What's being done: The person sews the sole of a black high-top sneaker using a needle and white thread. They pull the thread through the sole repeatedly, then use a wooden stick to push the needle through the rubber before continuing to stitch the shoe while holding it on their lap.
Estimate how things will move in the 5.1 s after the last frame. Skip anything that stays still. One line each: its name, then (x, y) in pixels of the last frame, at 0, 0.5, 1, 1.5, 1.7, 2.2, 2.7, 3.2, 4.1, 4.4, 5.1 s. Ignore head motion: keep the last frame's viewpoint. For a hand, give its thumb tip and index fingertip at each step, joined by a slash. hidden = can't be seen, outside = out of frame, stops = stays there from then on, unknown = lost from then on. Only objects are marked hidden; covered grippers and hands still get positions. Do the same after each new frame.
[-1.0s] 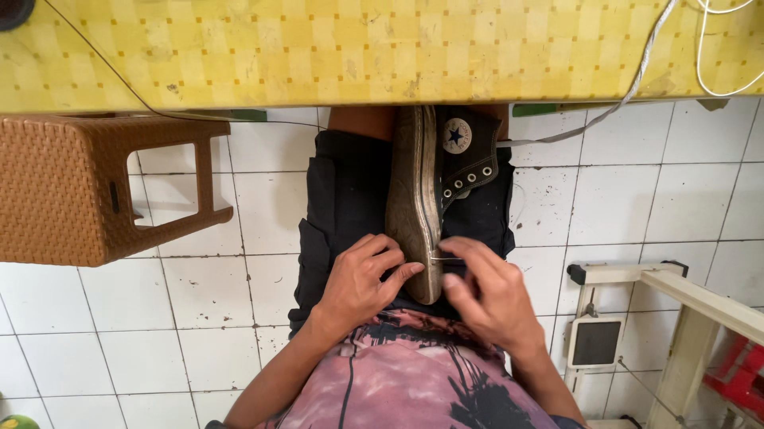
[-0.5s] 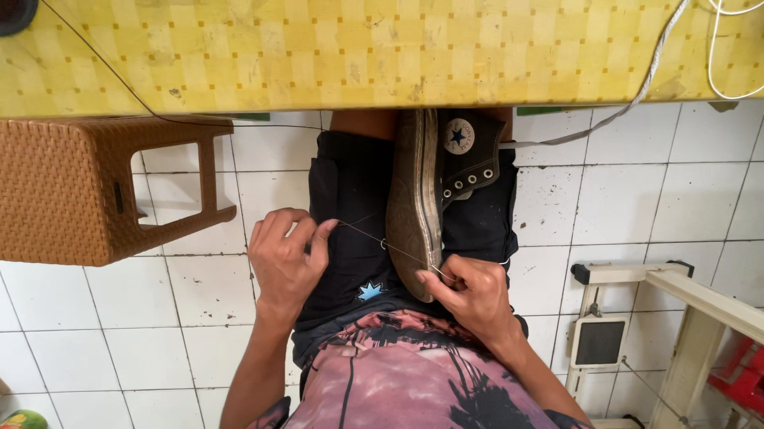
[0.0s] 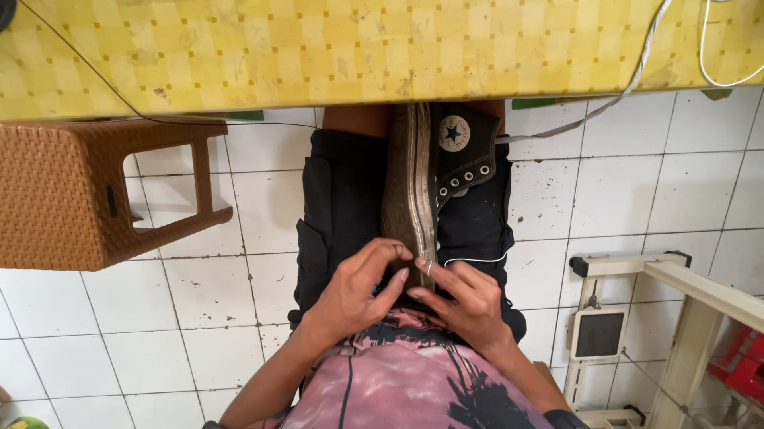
black high-top sneaker: (427, 188) (429, 189) (427, 185) (427, 191) (422, 190) (416, 187) (415, 186) (415, 187) (412, 182) (413, 183) (420, 185)
white thread: (475, 260) (478, 259) (477, 256) (435, 259) (427, 259) (436, 227) stops
stitching needle with wooden handle: (432, 268) (438, 275) (436, 274) hidden hidden hidden (426, 261) (426, 260) (430, 250) (430, 250) (441, 262)
left hand: (407, 270)/(407, 257) (417, 269)/(414, 267) (415, 265)/(413, 269) (431, 312)/(401, 277) (421, 287)/(393, 268) (406, 283)/(394, 263) (403, 280)/(390, 263) (406, 278)/(395, 266) (417, 279)/(408, 267) (414, 278)/(409, 271) (407, 287)/(403, 295)
right hand: (416, 287)/(419, 262) (417, 280)/(431, 277) (417, 276)/(431, 274) (422, 270)/(422, 274) (425, 272)/(413, 263) (470, 241)/(462, 203) (414, 260)/(402, 252) (421, 259)/(407, 255) (418, 251)/(401, 243) (415, 251)/(401, 239) (451, 260)/(453, 267)

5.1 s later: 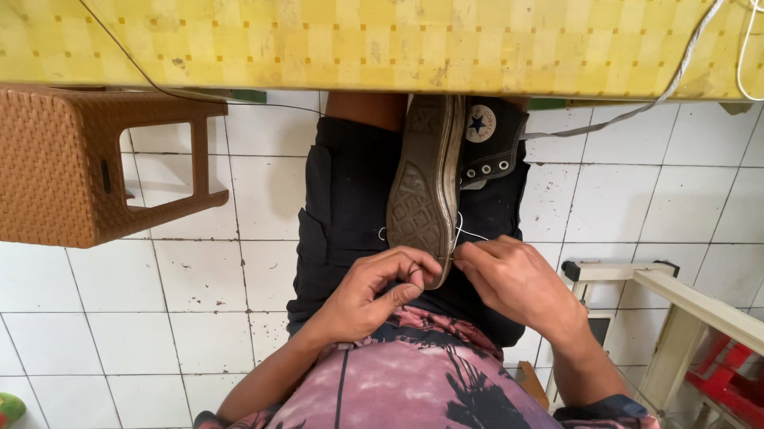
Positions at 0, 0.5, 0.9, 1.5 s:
left hand: (424, 284)/(418, 291) (440, 271)/(439, 274) (435, 268)/(429, 275) (461, 271)/(429, 266)

